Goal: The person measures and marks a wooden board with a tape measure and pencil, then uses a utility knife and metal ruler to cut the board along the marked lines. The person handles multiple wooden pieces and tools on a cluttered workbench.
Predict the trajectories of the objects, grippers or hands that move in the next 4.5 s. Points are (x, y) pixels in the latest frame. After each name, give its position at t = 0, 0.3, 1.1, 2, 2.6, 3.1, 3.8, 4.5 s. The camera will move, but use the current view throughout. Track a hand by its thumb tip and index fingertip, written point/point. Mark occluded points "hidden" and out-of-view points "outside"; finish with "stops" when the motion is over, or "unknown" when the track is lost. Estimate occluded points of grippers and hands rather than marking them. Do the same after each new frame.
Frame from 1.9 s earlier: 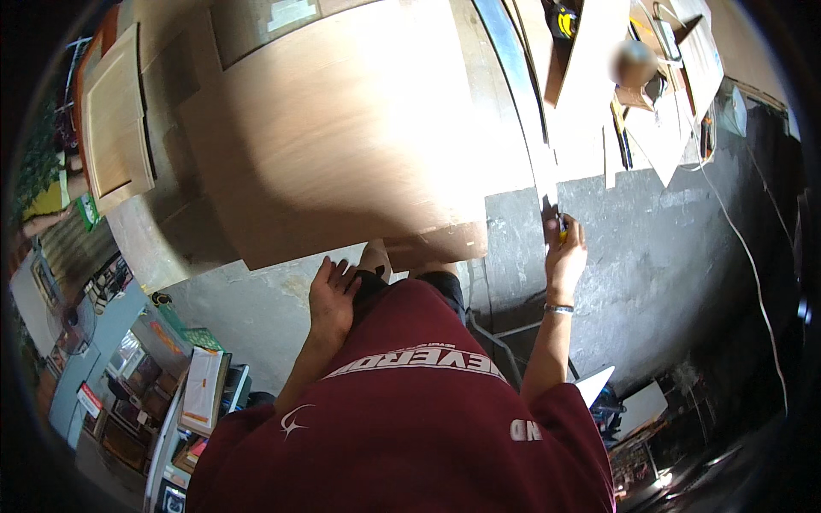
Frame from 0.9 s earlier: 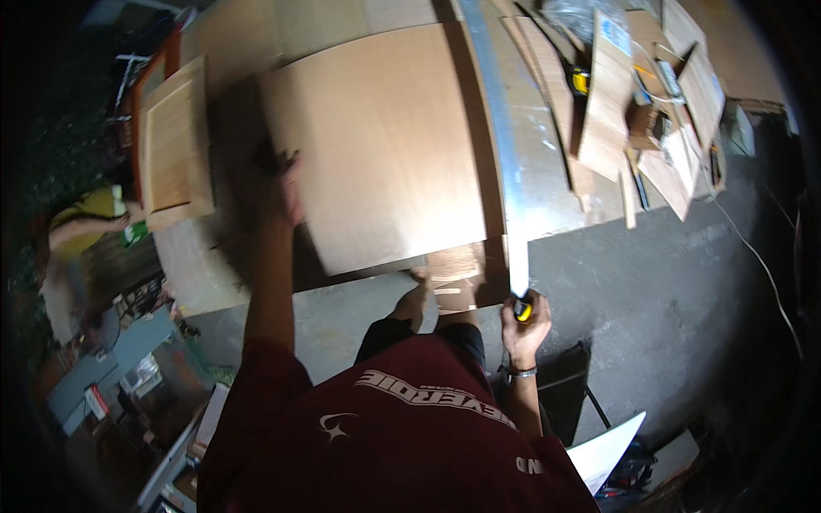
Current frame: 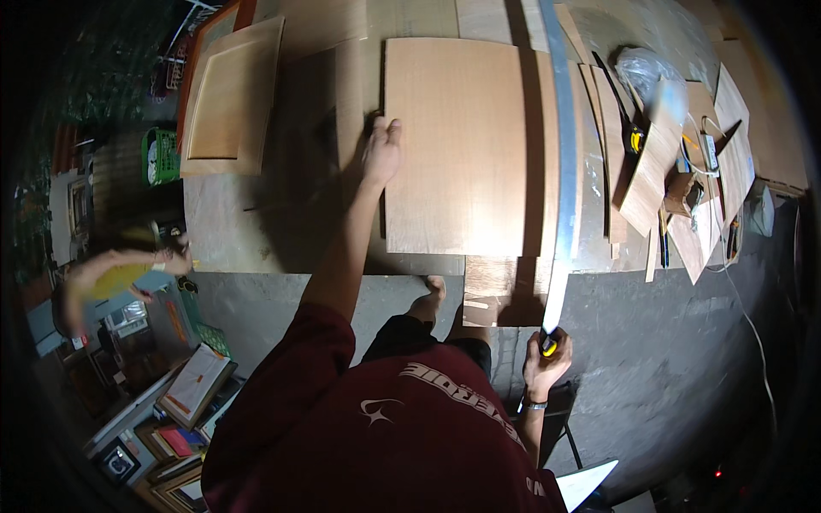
large plywood board: (467, 146) (430, 138) (453, 151) (462, 145) (460, 146) (459, 148) (455, 148) (452, 148)
long metal ruler: (567, 160) (540, 163) (504, 173) (513, 168) (502, 173) (513, 169) (501, 173) (513, 170)
yellow and black utility knife: (548, 345) (523, 334) (520, 317) (524, 310) stops
left hand: (397, 119)/(381, 116) (348, 127)/(343, 127) (473, 171)/(459, 112) (508, 180)/(520, 104) unknown
right hand: (538, 336)/(551, 330) (511, 328)/(532, 318) (500, 308)/(530, 280) (500, 300)/(528, 268) (502, 292)/(528, 265) stops

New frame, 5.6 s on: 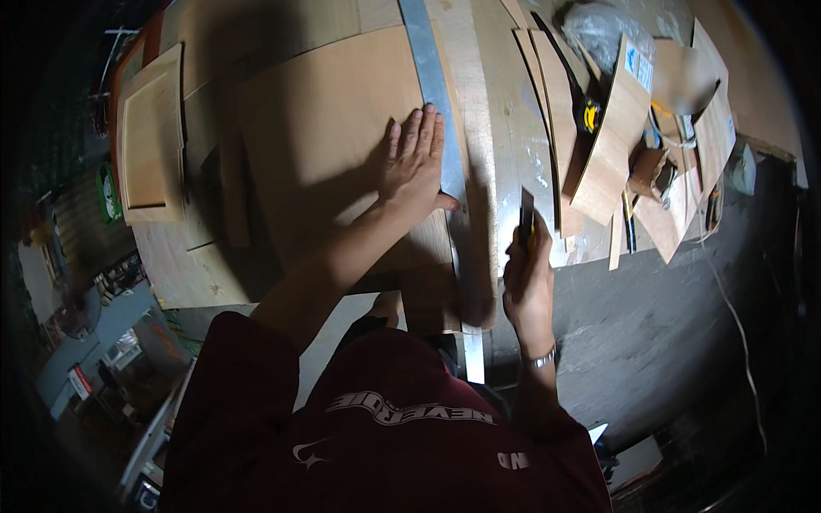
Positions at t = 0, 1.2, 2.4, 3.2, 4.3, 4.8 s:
long metal ruler: (449, 154) (427, 132) (433, 174) (434, 149) (433, 170) (438, 186)
yellow and black utility knife: (526, 228) (449, 38) (481, 245) (466, 35) (466, 132) (480, 254)
right hand: (520, 247)/(537, 213) (448, 41)/(453, 38) (477, 249)/(484, 229) (460, 41)/(466, 32) (462, 134)/(464, 118) (479, 261)/(486, 240)

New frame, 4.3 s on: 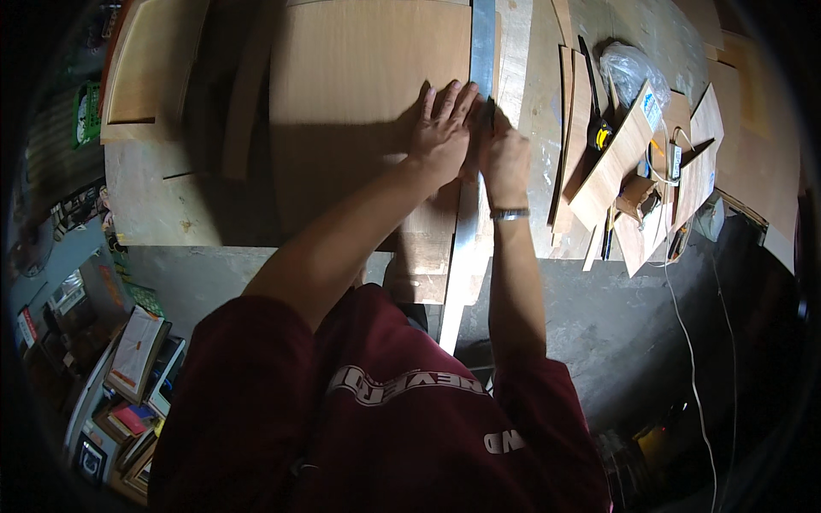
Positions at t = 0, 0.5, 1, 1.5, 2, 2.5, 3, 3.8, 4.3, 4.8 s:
long metal ruler: (475, 141) (475, 157) (475, 146) (478, 130) (476, 146) (476, 168) (496, 159) (498, 83) stops
yellow and black utility knife: (491, 118) (476, 231) (522, 151) (493, 28) (491, 115) (474, 247) (476, 253) (509, 32) (501, 28) (502, 30)
left hand: (468, 172)/(476, 101) (465, 178)/(474, 91) (463, 176)/(473, 94) (469, 182)/(470, 100) (462, 176)/(470, 101) (463, 174)/(476, 90) (494, 158)/(477, 86) (460, 105)/(459, 68) stops
right hand: (488, 119)/(492, 105) (474, 238)/(484, 220) (517, 150)/(529, 123) (490, 29)/(497, 34) (487, 118)/(488, 103) (472, 256)/(481, 240) (466, 258)/(487, 250) (505, 39)/(514, 45) (499, 34)/(505, 42) (501, 38)/(505, 42)

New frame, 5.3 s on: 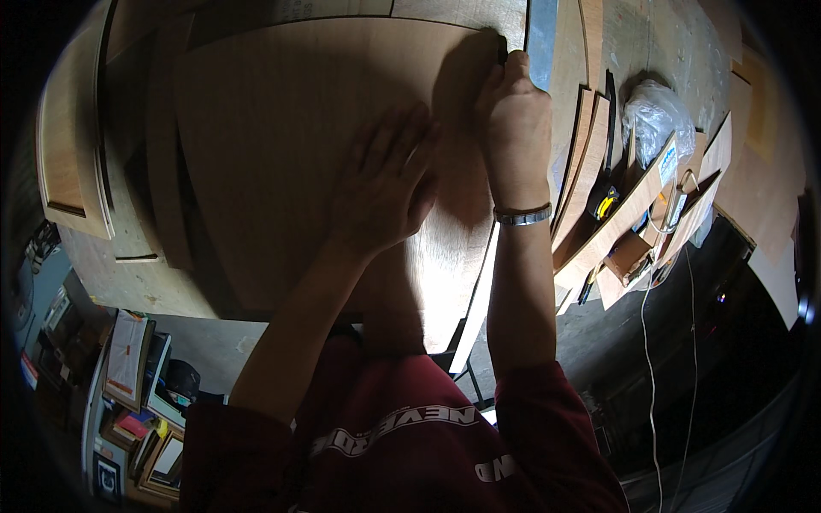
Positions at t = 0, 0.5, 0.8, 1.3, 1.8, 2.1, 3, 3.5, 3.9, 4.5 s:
large plywood board: (344, 156) (343, 159) (340, 161) (337, 183) (340, 209) (344, 207) (345, 161) (344, 163) (340, 185) (343, 211)
yellow and black utility knife: (503, 54) (503, 52) (504, 51) (485, 165) (457, 282) (449, 307) (504, 45) (506, 42) (496, 125) (452, 298)
left hand: (434, 179)/(438, 128) (432, 176)/(437, 127) (434, 174)/(435, 126) (436, 161)/(438, 118) (440, 148)/(433, 98) (440, 144)/(433, 93) (434, 168)/(436, 122) (434, 167)/(435, 125) (434, 160)/(437, 121) (442, 146)/(435, 98)
right hand: (502, 63)/(497, 90) (501, 63)/(508, 75) (499, 62)/(510, 70) (479, 190)/(485, 187) (451, 295)/(458, 299) (441, 318)/(449, 319) (502, 54)/(505, 63) (497, 62)/(501, 65) (487, 142)/(493, 147) (448, 308)/(454, 312)

